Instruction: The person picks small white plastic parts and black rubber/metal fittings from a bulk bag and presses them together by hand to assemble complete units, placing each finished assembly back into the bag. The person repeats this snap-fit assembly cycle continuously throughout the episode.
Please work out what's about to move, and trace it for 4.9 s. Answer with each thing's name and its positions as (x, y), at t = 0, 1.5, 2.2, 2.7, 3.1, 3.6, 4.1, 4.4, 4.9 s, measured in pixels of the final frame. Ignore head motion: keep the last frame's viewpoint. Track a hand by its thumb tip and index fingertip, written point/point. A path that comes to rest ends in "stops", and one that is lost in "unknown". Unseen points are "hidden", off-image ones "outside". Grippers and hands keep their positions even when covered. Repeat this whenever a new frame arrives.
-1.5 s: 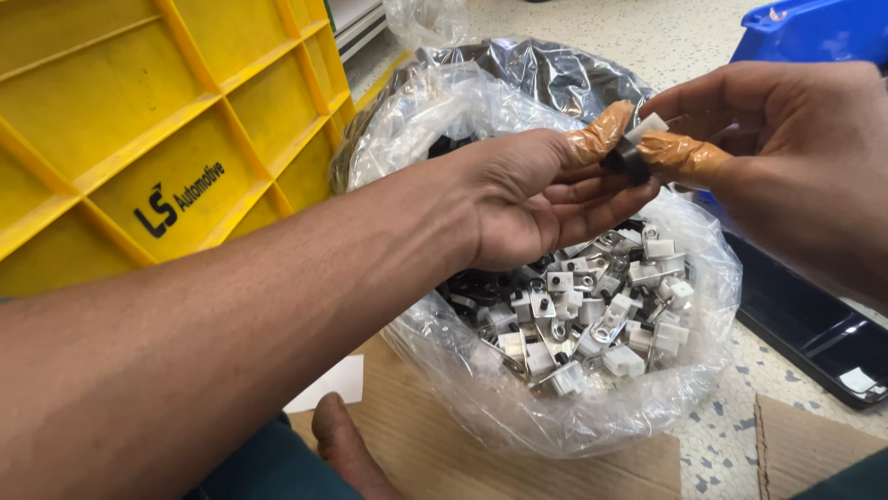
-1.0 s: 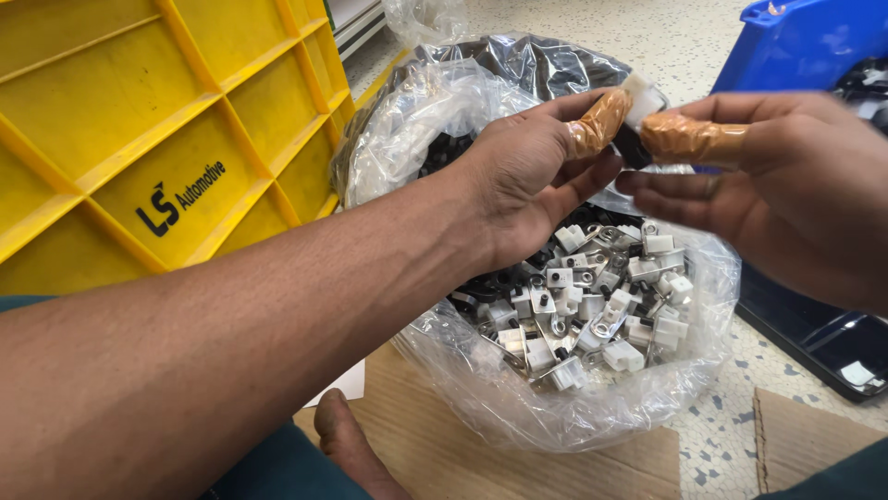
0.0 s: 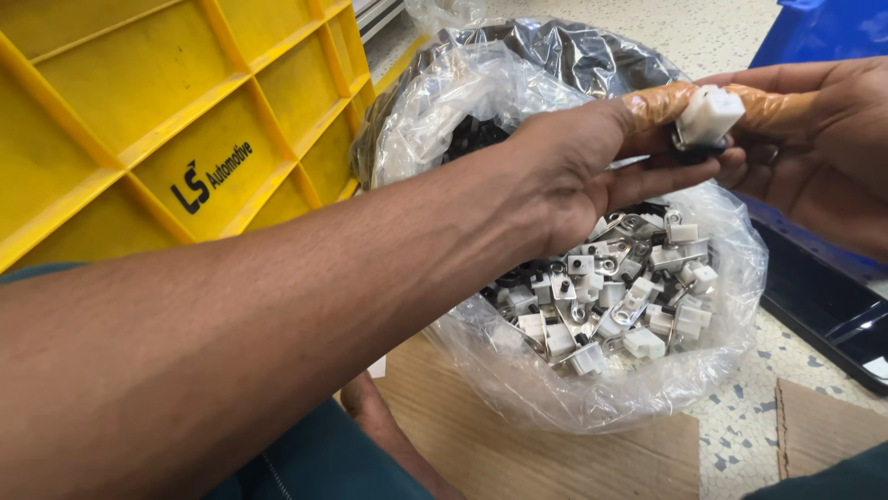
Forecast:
white plastic switch with metal tab: (708, 115) (639, 123) (675, 129) (686, 135) (656, 114) (644, 115) hidden hidden hidden
black rubber cover: (698, 150) (696, 158) (723, 183) (725, 196) hidden hidden hidden hidden hidden
left hand: (696, 92)/(715, 109) (664, 152)/(672, 164) (702, 154)/(714, 173) (708, 162)/(701, 159) (660, 153)/(646, 106) (651, 152)/(646, 131) (549, 183)/(543, 173) (541, 250)/(524, 218) (550, 178)/(532, 166)
right hand: (739, 86)/(688, 96) (713, 103)/(678, 134) (713, 108)/(666, 128) (726, 127)/(675, 124) (735, 97)/(681, 135) (725, 111)/(683, 130) (744, 117)/(705, 124) (615, 305)/(627, 288) (613, 318)/(619, 302)

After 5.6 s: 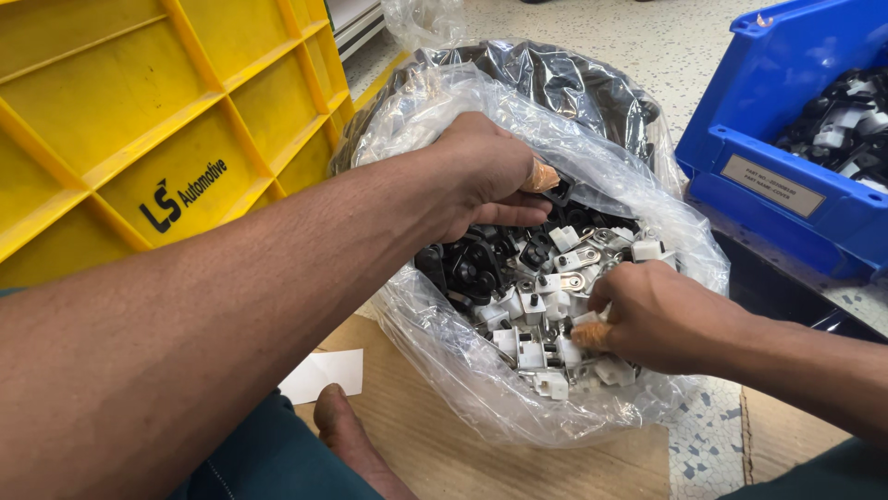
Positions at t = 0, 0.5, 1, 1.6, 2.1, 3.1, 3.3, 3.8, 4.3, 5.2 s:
white plastic switch with metal tab: hidden (607, 190) (612, 165) (640, 128) (654, 160) (629, 105) (628, 103) (640, 145) (664, 136) (692, 180)
black rubber cover: (558, 190) (542, 187) (575, 181) (606, 129) (654, 111) (623, 155) (632, 141) (640, 177) (652, 167) (676, 215)
left hand: (550, 167)/(538, 175) (536, 170)/(540, 181) (565, 155)/(579, 174) (588, 142)/(604, 136) (600, 145)/(614, 122) (599, 137)/(611, 122) (609, 127)/(621, 113) (620, 130)/(640, 152) (646, 117)/(661, 136) (654, 160)/(670, 186)
right hand: (576, 339)/(596, 315) (606, 215)/(597, 199) (611, 193)/(596, 158) (656, 150)/(635, 119) (684, 140)/(646, 133) (662, 134)/(655, 113) (687, 123)/(656, 127) (678, 103)/(644, 129) (693, 119)/(650, 122) (707, 131)/(656, 131)

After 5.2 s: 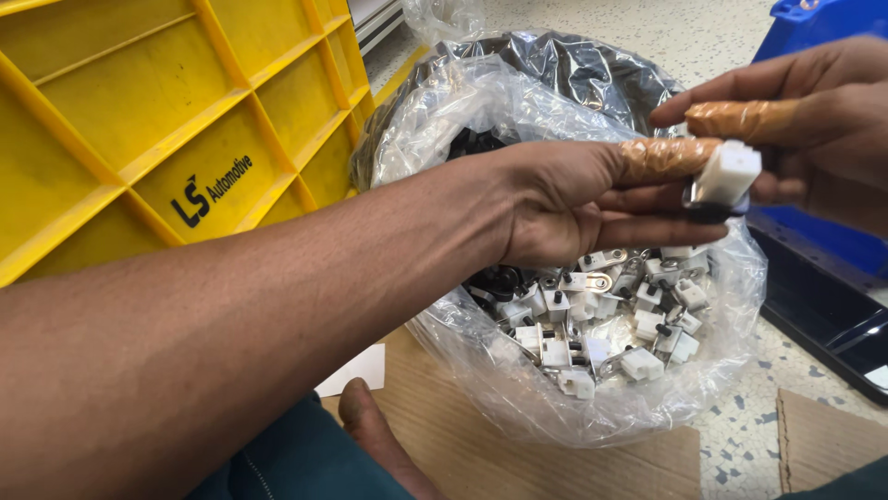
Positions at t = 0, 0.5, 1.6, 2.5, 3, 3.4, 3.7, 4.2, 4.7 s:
white plastic switch with metal tab: (727, 174) (633, 133) (654, 142) (638, 119) (648, 113) (643, 110) (645, 127) (646, 130) hidden
black rubber cover: (709, 210) (607, 149) (676, 197) (669, 164) (688, 162) hidden hidden hidden hidden
left hand: (686, 153)/(702, 179) (651, 143)/(649, 152) (670, 166)/(681, 175) (664, 149)/(660, 138) (655, 138)/(660, 127) (675, 135)/(663, 112) (655, 164)/(655, 120) (657, 162)/(642, 126) (517, 214)/(524, 197)
right hand: (743, 121)/(686, 122) (689, 146)/(655, 156) (680, 138)/(652, 143) (696, 111)/(656, 132) (711, 113)/(676, 127) (742, 78)/(688, 117) (710, 114)/(666, 136) (725, 121)/(683, 138) (640, 280)/(629, 256)

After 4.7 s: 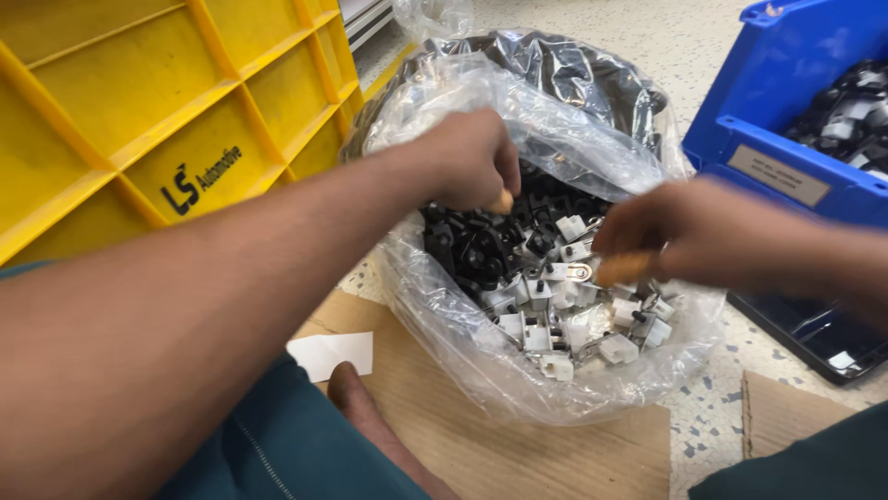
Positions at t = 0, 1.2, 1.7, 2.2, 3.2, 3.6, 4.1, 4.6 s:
white plastic switch with metal tab: hidden (625, 171) (622, 180) (637, 141) (676, 83) (658, 95) (640, 79) (647, 121)
black rubber cover: hidden hidden (596, 186) (596, 121) (647, 101) (630, 137) (647, 118) (646, 153)
left hand: (502, 209)/(509, 192) (572, 213)/(580, 197) (585, 183)/(593, 183) (580, 158)/(590, 140) (607, 108)/(617, 111) (619, 128)/(626, 125) (618, 100)/(635, 85) (633, 113)/(658, 126)
right hand: (619, 272)/(609, 250) (640, 193)/(620, 167) (618, 201)/(592, 164) (645, 158)/(624, 141) (681, 108)/(657, 98) (668, 111)/(660, 90) (696, 103)/(668, 98) (688, 81)/(650, 114)

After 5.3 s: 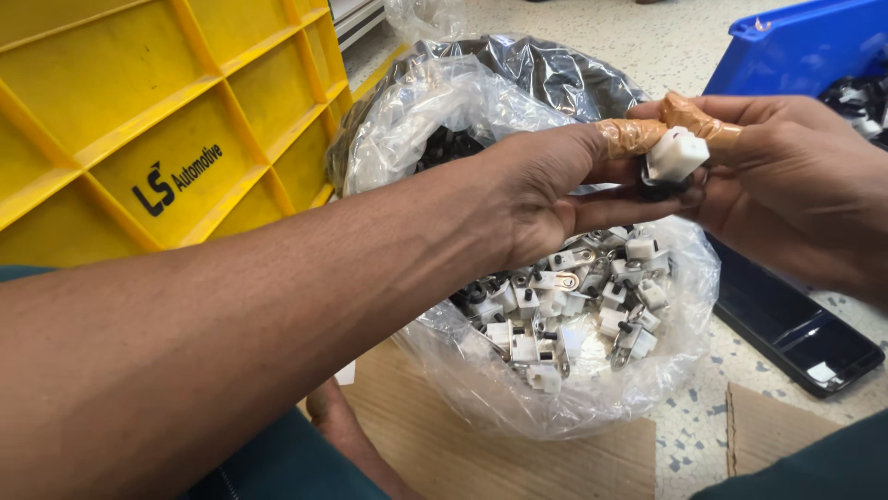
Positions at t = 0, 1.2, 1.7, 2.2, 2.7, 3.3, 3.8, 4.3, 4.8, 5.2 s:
white plastic switch with metal tab: (676, 154) (634, 123) (626, 120) (618, 117) (645, 127) (625, 127) (627, 129) hidden hidden hidden
black rubber cover: (665, 185) (607, 136) (630, 151) (660, 165) (696, 177) hidden hidden hidden hidden hidden
left hand: (666, 128)/(673, 145) (648, 158)/(629, 146) (621, 137)/(635, 148) (657, 138)/(664, 154) (667, 160)/(677, 170) (654, 161)/(639, 126) (637, 141)/(640, 141) (585, 146)/(568, 131) (492, 281)/(479, 252) (538, 206)/(529, 195)
right hand: (689, 117)/(645, 129) (670, 137)/(643, 142) (668, 111)/(630, 145) (675, 116)/(648, 124) (674, 123)/(643, 127) (695, 106)/(657, 147) (694, 126)/(659, 127) (750, 72)/(722, 63) (546, 306)/(535, 270) (574, 265)/(575, 253)

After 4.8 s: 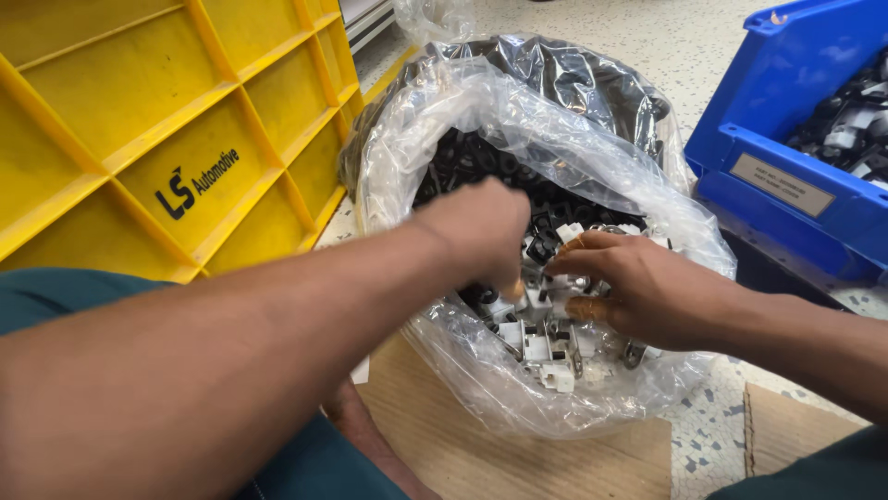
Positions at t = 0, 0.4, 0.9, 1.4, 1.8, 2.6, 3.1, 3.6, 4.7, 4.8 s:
white plastic switch with metal tab: hidden hidden hidden (649, 112) (646, 113) (661, 145) (668, 92) (640, 94) (678, 126) (667, 129)
black rubber cover: hidden hidden (551, 103) (594, 105) (598, 104) (659, 101) (643, 144) (631, 133) (665, 157) (659, 160)
left hand: (503, 281)/(490, 252) (549, 205)/(540, 195) (586, 124)/(580, 129) (602, 145)/(613, 107) (598, 151)/(612, 114) (619, 113)/(641, 80) (622, 123)/(628, 125) (609, 98)/(623, 92) (642, 115)/(651, 132) (642, 114)/(655, 134)
right hand: (558, 306)/(547, 269) (586, 264)/(587, 253) (591, 283)/(577, 270) (673, 129)/(635, 120) (665, 142)/(646, 125) (685, 122)/(654, 126) (676, 116)/(665, 84) (684, 120)/(654, 127) (707, 119)/(681, 91) (701, 104)/(666, 102)

